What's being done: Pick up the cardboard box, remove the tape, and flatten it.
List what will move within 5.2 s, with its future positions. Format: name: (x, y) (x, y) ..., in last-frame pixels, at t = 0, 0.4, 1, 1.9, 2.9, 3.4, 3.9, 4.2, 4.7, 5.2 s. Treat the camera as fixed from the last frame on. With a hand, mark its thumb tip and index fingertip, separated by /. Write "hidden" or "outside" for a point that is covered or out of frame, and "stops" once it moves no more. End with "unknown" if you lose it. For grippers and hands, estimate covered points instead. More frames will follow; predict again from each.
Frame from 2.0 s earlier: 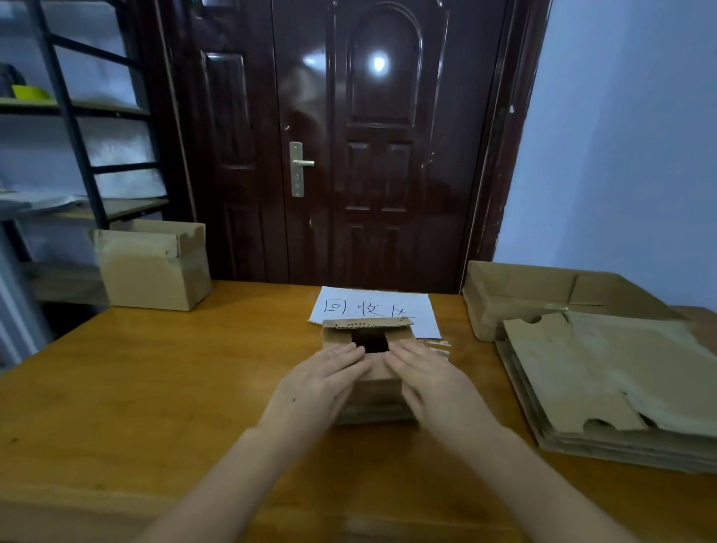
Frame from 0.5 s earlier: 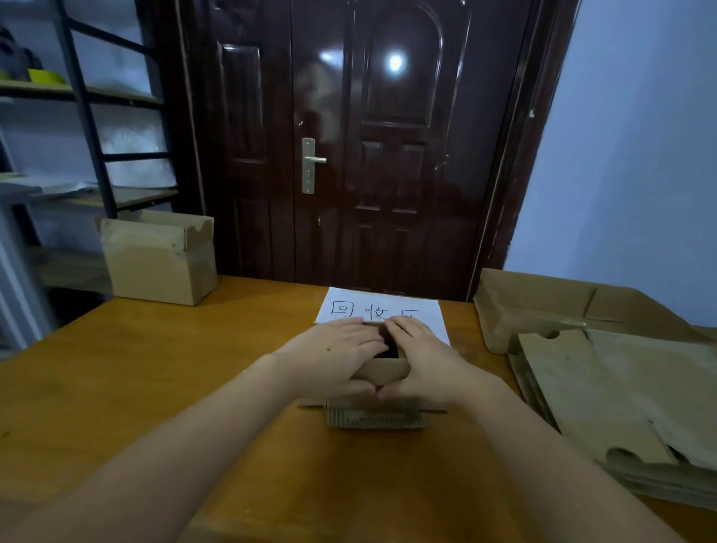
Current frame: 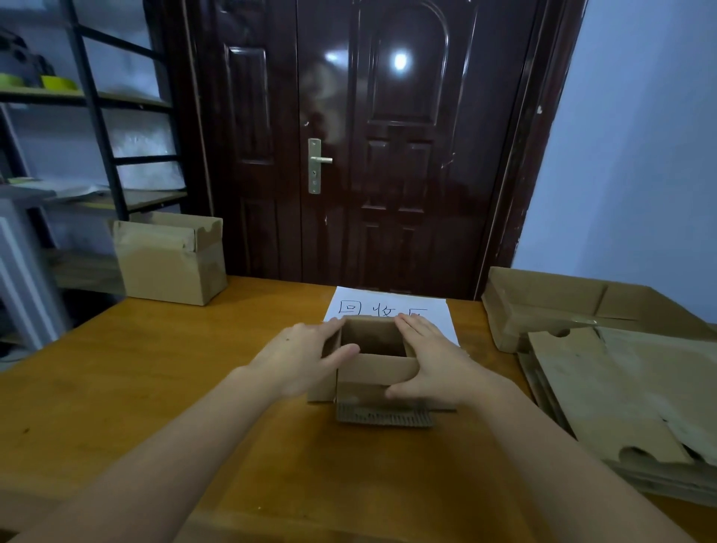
small brown cardboard box: (376, 373) (388, 367) (389, 368) (382, 362) (412, 361) (424, 382) (415, 366) (407, 391) (404, 423) (392, 410)
left hand: (359, 347)/(347, 313) (391, 347)/(358, 304) (391, 349)/(360, 305) (359, 324)/(337, 283) (457, 412)/(451, 350) (430, 375)/(414, 336) (408, 354)/(388, 315) (399, 381)/(370, 335) (395, 401)/(369, 370) (396, 442)/(363, 380)
right hand: (381, 388)/(392, 313) (401, 354)/(427, 275) (417, 371)/(422, 319) (420, 353)/(449, 314) (434, 341)/(457, 312) (456, 362)/(468, 331) (456, 341)/(467, 315) (423, 368)/(445, 331) (423, 425)/(422, 380) (419, 416)/(428, 404)

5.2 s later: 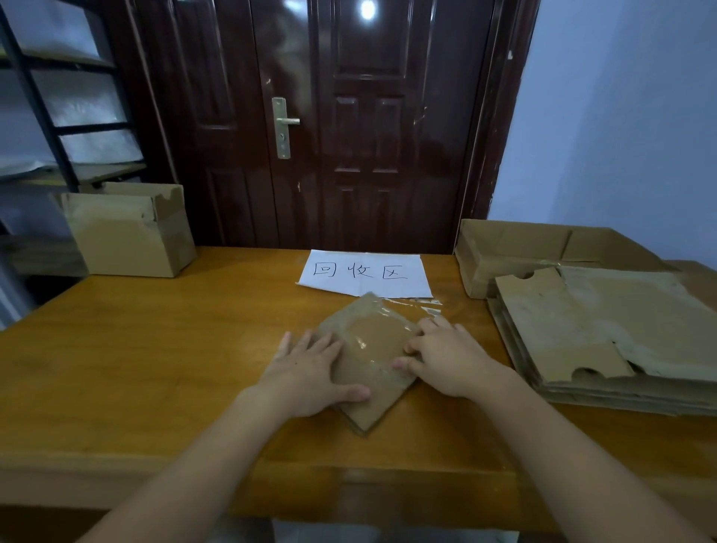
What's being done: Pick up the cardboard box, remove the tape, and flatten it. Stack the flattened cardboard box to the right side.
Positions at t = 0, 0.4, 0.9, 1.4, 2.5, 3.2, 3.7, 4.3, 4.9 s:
small brown cardboard box: (367, 358) (367, 346) (362, 342) (425, 264) (622, 329) (615, 326) (608, 325) hidden hidden
left hand: (371, 385)/(339, 334) (326, 345)/(305, 320) (326, 342)/(307, 315) (385, 270)/(357, 237) (590, 324)/(561, 307) (626, 356)/(589, 313) (545, 333)/(531, 300) (249, 265)/(236, 233) (83, 239)/(46, 224)
right hand: (392, 361)/(403, 350) (394, 346)/(397, 340) (395, 342)/(411, 312) (454, 271)/(489, 218) (649, 342)/(634, 315) (610, 331)/(625, 311) (606, 319)/(608, 283) (272, 269)/(274, 235) (156, 235)/(171, 206)

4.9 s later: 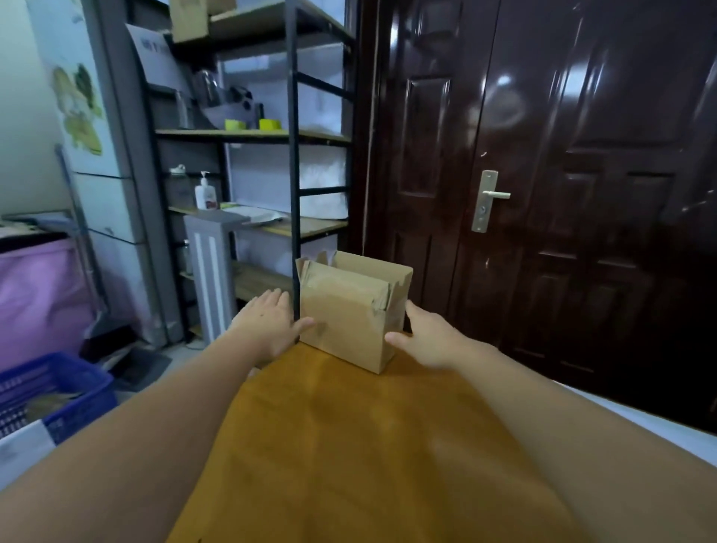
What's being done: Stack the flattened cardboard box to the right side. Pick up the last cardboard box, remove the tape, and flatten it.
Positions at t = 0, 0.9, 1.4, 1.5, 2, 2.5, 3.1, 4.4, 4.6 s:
cardboard box with yellow sticker: (352, 312) (438, 402) outside outside outside outside outside outside outside
left hand: (312, 316)/(284, 290) (397, 420)/(364, 359) outside/(614, 525) outside outside outside/(715, 434) outside/(705, 469) outside/(683, 480) outside/(714, 538)
right hand: (385, 332)/(401, 296) (486, 412)/(508, 362) outside outside outside outside outside outside outside

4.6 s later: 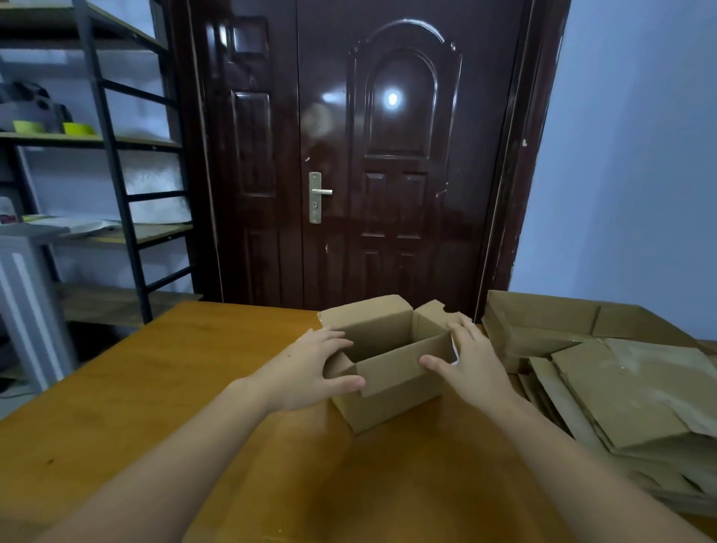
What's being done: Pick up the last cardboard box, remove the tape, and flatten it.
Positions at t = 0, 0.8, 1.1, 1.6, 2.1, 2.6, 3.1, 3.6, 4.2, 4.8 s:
cardboard box with yellow sticker: (388, 367) (391, 376) (391, 379) (393, 371) (398, 353) (404, 341) (412, 369) (403, 411) (390, 411) (408, 410)
left hand: (365, 378)/(352, 339) (375, 378)/(345, 317) (367, 374)/(343, 320) (365, 404)/(333, 364) (360, 405)/(329, 321) (381, 392)/(318, 291) (367, 383)/(344, 309) (360, 409)/(349, 351) (363, 442)/(371, 390) (422, 471)/(395, 392)
right hand: (422, 354)/(448, 318) (419, 379)/(447, 343) (416, 381)/(448, 348) (423, 417)/(445, 378) (436, 386)/(476, 328) (455, 352)/(477, 310) (467, 339)/(476, 306) (447, 373)/(453, 354) (440, 356)/(441, 338) (424, 474)/(422, 391)

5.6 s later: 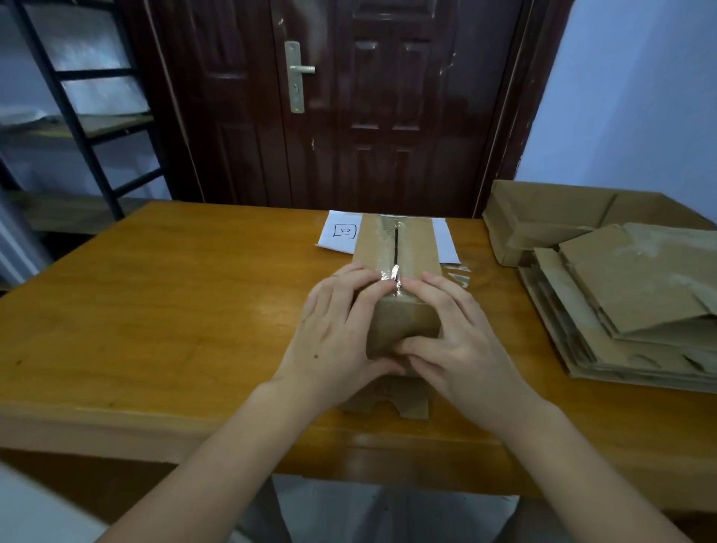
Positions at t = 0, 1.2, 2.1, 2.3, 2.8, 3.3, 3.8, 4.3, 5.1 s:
clear packing tape strip: (395, 257) (395, 257) (395, 257) (395, 257) (394, 259) (394, 259) (395, 256) (395, 259) (374, 270)
left hand: (412, 359)/(387, 278) (393, 346)/(385, 331) (398, 333)/(389, 321) (379, 322)/(383, 315) (392, 330)/(388, 317) (396, 332)/(385, 305) (381, 309)/(382, 306) (375, 296)/(386, 290) (422, 324)/(358, 250)
right hand: (403, 350)/(401, 351) (405, 335)/(398, 332) (412, 326)/(397, 324) (404, 335)/(396, 321) (406, 324)/(397, 314) (404, 319)/(394, 308) (406, 312)/(397, 289) (403, 307)/(397, 273) (372, 262)/(376, 264)

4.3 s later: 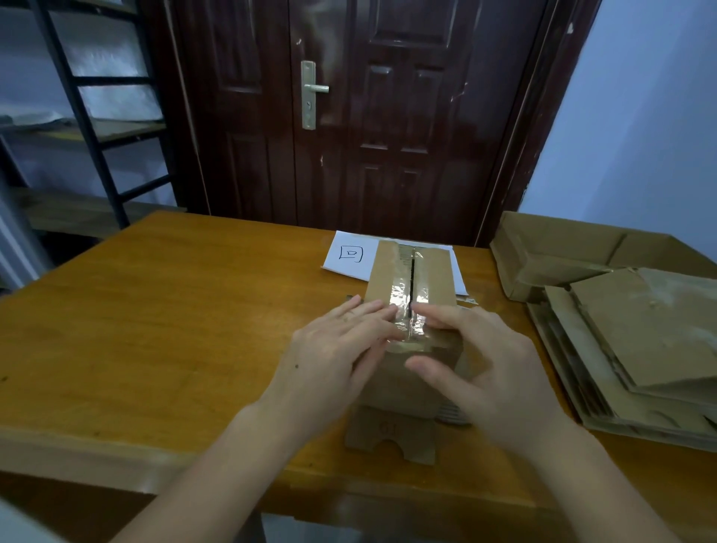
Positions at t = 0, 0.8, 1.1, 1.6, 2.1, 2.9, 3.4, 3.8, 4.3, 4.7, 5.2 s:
clear packing tape strip: (408, 297) (386, 307) (379, 291) (381, 296) (391, 294) (392, 288) (401, 291) (397, 293) (404, 290) (409, 289) (419, 272)
left hand: (386, 335)/(397, 329) (433, 367)/(369, 283) (412, 369)/(375, 273) (391, 380)/(368, 271) (389, 381)/(373, 273) (393, 383)/(375, 273) (393, 382)/(373, 272) (431, 348)/(378, 262) (417, 341)/(381, 266) stops
right hand: (417, 353)/(411, 314) (385, 300)/(389, 301) (380, 312)/(361, 299) (372, 299)/(366, 304) (387, 281)/(390, 290) (382, 278)/(388, 281) (389, 283)/(380, 256) (391, 280)/(388, 292) (408, 281)/(403, 290) (407, 283)/(403, 285) (418, 270)/(416, 277)

